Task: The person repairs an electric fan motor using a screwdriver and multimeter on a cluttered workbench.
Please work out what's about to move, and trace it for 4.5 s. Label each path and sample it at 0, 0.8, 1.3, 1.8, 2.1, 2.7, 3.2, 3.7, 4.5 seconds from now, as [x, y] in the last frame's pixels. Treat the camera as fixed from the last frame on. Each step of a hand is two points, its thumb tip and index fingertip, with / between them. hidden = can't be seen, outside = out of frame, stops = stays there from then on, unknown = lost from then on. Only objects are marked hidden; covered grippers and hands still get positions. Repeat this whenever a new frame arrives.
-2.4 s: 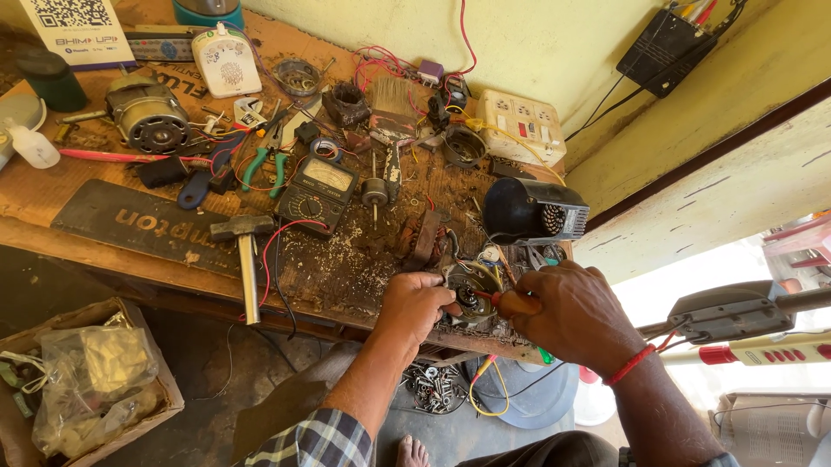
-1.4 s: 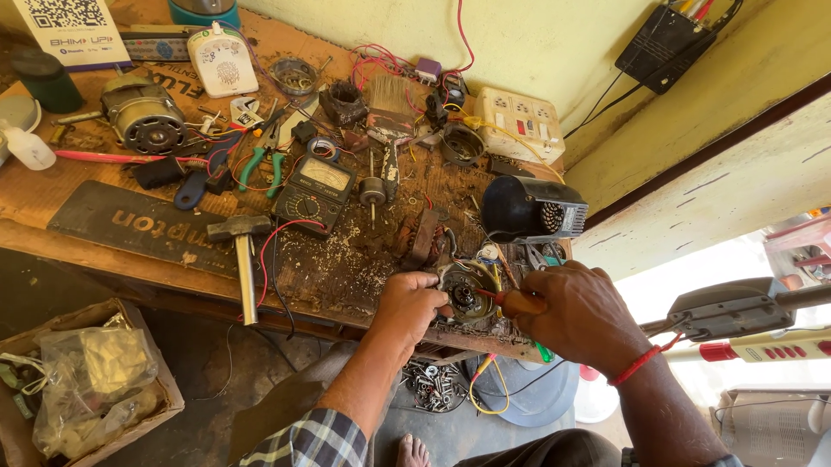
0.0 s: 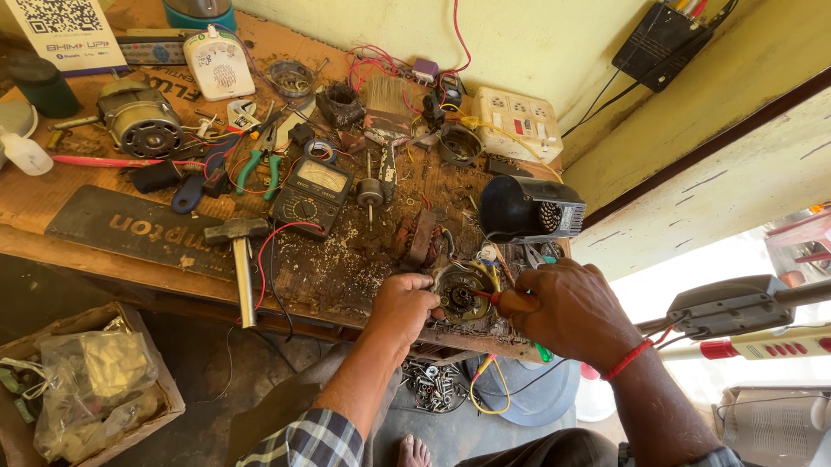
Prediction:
small brown oil bottle with red nozzle: [510, 302] [508, 298] [504, 299] [503, 298] [502, 297] [501, 296] [513, 296] [515, 379] [476, 404]
left hand: [435, 302]/[437, 280] [436, 300]/[436, 278] [437, 301]/[438, 277] [434, 300]/[436, 277] [437, 300]/[437, 276] [438, 299]/[438, 277] [433, 298]/[436, 277] [436, 292]/[425, 276] [533, 452]/[522, 422]
right hand: [500, 306]/[527, 308] [502, 304]/[518, 304] [499, 300]/[524, 304] [495, 302]/[525, 306] [494, 302]/[516, 301] [491, 299]/[520, 300] [510, 317]/[517, 296] [547, 406]/[551, 363] outside/[535, 419]

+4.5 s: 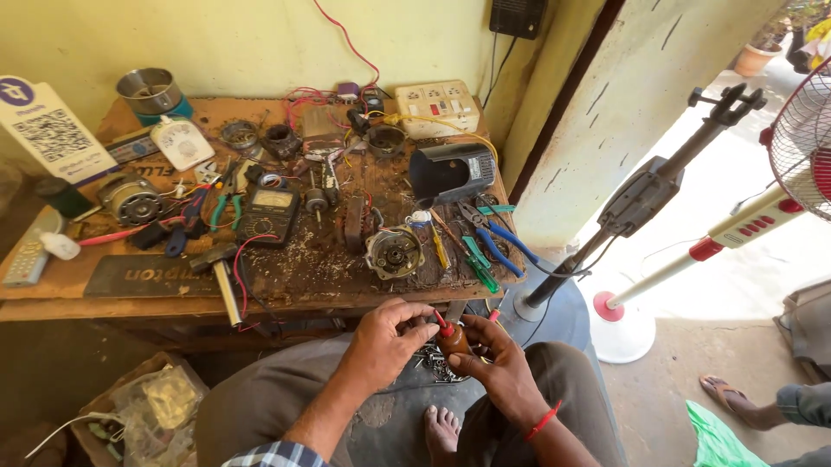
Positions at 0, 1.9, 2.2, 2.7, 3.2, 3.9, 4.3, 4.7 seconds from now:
small brown oil bottle with red nozzle: [453, 342] [226, 435] [246, 437] [261, 440] stops
left hand: [435, 329]/[431, 314] [211, 418]/[213, 419] [235, 422]/[236, 427] [245, 431]/[240, 436] [253, 459]/[222, 454] outside outside outside

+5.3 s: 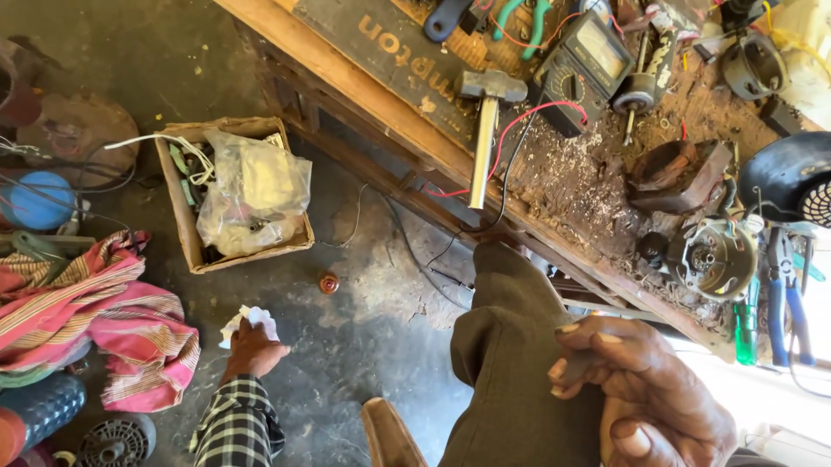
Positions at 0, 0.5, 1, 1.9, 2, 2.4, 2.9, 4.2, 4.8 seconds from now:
crumpled white paper: [249, 326] [284, 316] outside outside outside outside outside outside outside
left hand: [302, 341]/[281, 317] [298, 329]/[286, 315] outside outside outside outside outside outside outside
right hand: [631, 424]/[617, 340] [610, 444]/[596, 350] outside outside outside outside outside outside outside

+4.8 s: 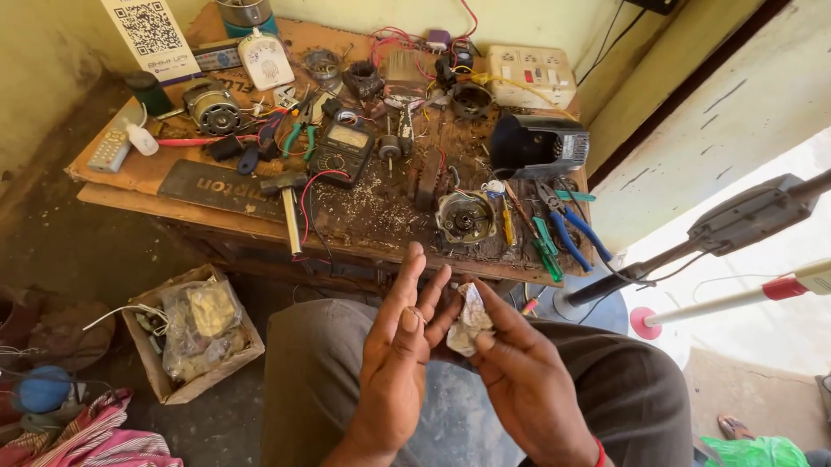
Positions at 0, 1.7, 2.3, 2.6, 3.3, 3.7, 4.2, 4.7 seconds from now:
crumpled white paper: [467, 319] [504, 327] [470, 300] [501, 286] [496, 270] hidden hidden hidden
left hand: [407, 315]/[415, 254] [440, 385]/[459, 308] [418, 305]/[452, 270] [447, 304]/[477, 292] [497, 273]/[499, 266] [518, 278]/[500, 234] [415, 232]/[416, 236] [383, 243]/[369, 251]
right hand: [490, 329]/[474, 286] [510, 326]/[487, 321] [469, 305]/[470, 268] [495, 290]/[489, 265] [500, 284]/[497, 258] [519, 278]/[491, 262] [509, 272]/[483, 268] [549, 262]/[563, 251]

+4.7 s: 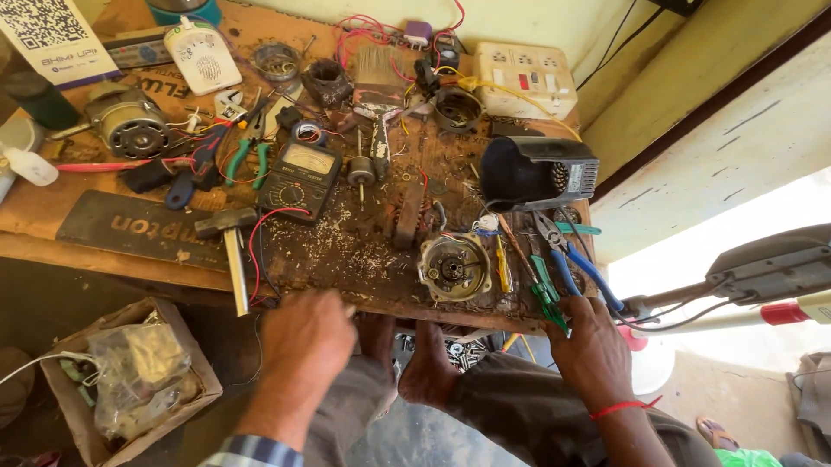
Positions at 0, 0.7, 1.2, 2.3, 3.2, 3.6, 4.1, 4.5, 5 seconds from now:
long green-handled screwdriver: [536, 285] [657, 304] hidden [593, 275] [529, 249] [528, 240] [523, 228] [513, 219] [546, 232]
left hand: [346, 313]/[329, 320] [447, 298]/[403, 245] [450, 302]/[411, 252] [449, 303]/[409, 254] [460, 303]/[408, 240] stops
right hand: [546, 323]/[562, 307] [713, 351]/[703, 337] unknown

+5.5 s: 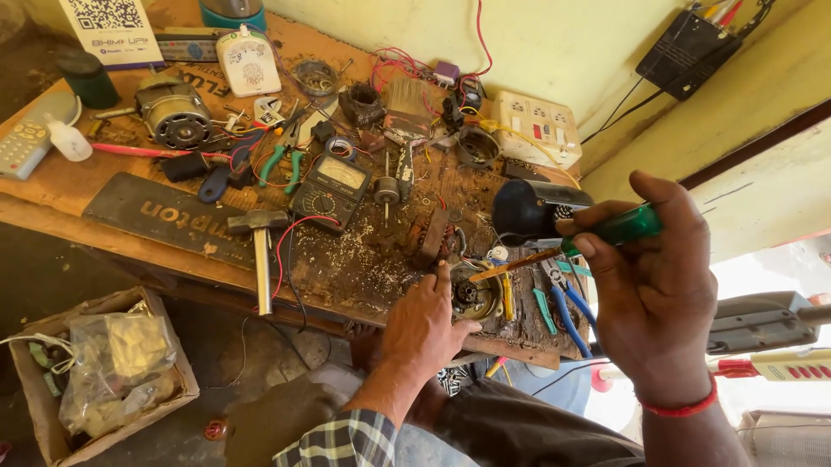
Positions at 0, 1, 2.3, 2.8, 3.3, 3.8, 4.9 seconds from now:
long green-handled screwdriver: [565, 249] [521, 215] [511, 228] [516, 238] [596, 253] [596, 250] [577, 209]
right hand: [587, 241]/[639, 179] [540, 193]/[557, 130] [531, 213]/[545, 147] [527, 213]/[548, 162] [630, 233]/[675, 181] [628, 233]/[671, 184] [611, 193]/[642, 124]

